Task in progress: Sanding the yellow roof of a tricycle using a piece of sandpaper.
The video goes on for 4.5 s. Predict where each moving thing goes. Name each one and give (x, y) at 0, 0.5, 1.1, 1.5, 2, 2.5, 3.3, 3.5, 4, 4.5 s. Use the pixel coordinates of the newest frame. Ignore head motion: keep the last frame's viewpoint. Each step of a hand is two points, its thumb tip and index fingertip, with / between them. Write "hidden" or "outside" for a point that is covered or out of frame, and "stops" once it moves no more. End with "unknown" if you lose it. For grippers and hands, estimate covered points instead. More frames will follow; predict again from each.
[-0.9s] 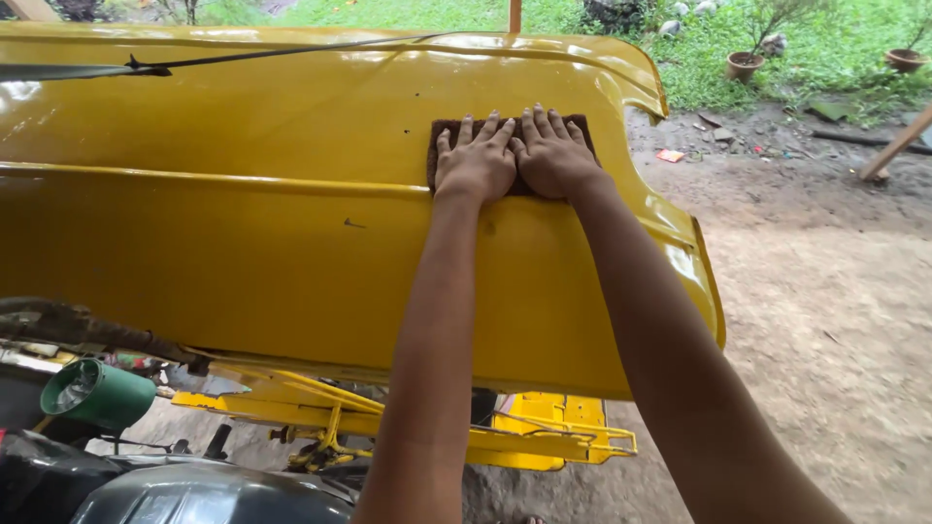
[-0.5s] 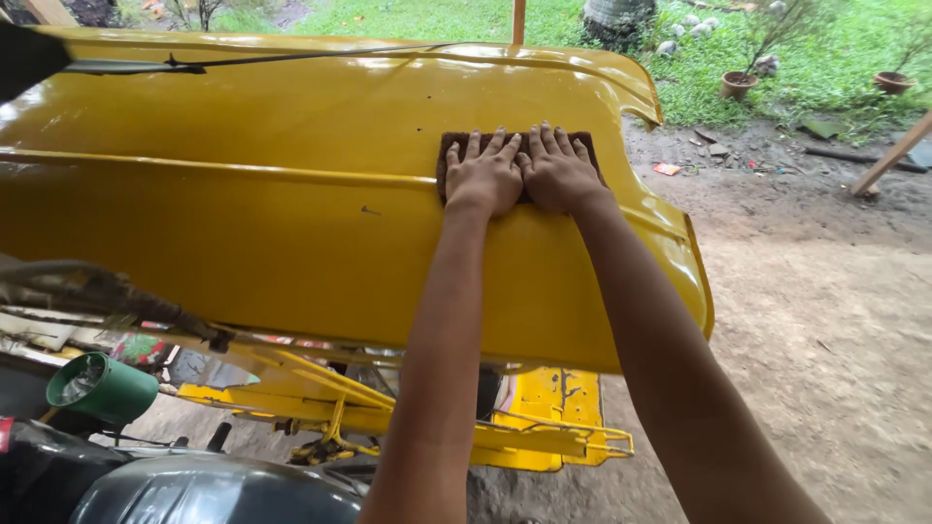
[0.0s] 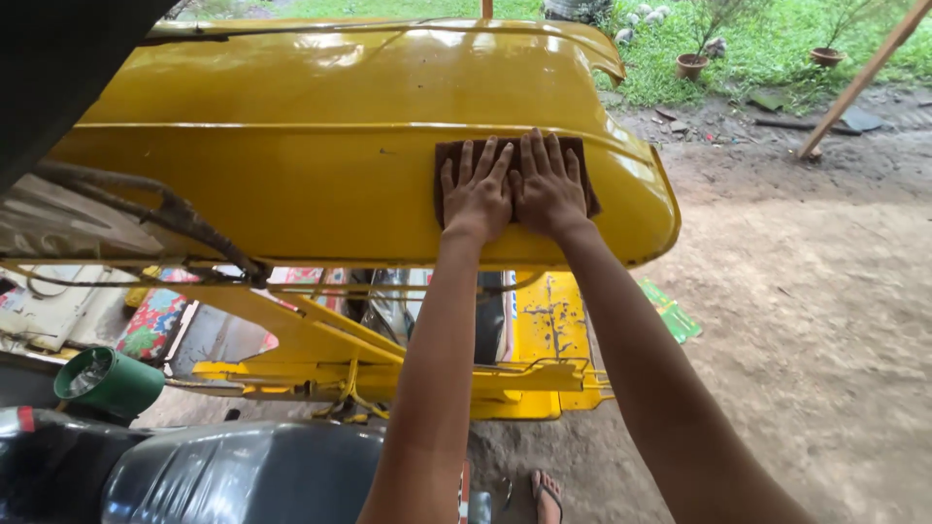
dark brown sanding pad: (514, 182) (513, 196) (495, 124) (490, 130) (495, 187) (477, 201) (376, 127) (385, 133) (461, 179) (453, 232)
left hand: (510, 178)/(508, 144) (507, 193)/(507, 158) (491, 117)/(490, 93) (488, 118)/(481, 99) (491, 186)/(487, 157) (469, 201)/(466, 168) (368, 124)/(361, 102) (378, 128)/(369, 107) (454, 174)/(453, 146) (447, 235)/(453, 195)
right hand: (512, 173)/(529, 134) (510, 188)/(527, 147) (494, 115)/(503, 90) (487, 121)/(492, 96) (491, 182)/(503, 149) (473, 196)/(481, 158) (373, 116)/(375, 94) (382, 124)/(383, 100) (459, 174)/(468, 141) (452, 230)/(471, 189)

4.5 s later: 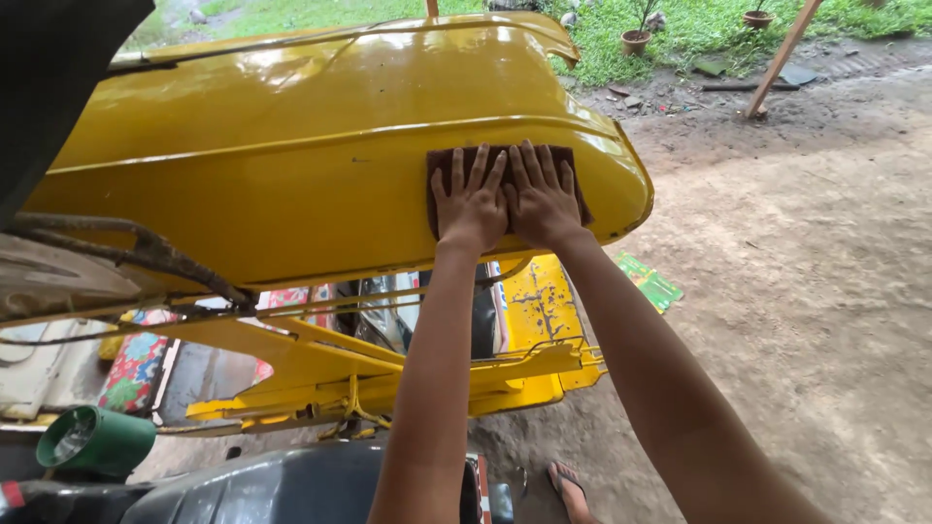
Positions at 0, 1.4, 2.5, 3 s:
dark brown sanding pad: (505, 189) (510, 154) (504, 115) (511, 106)
left hand: (503, 191)/(501, 153) (510, 145)/(505, 118) (507, 104)/(502, 82) (515, 100)/(501, 79)
right hand: (505, 187)/(515, 146) (516, 142)/(520, 116) (513, 121)/(504, 100) (513, 96)/(507, 74)

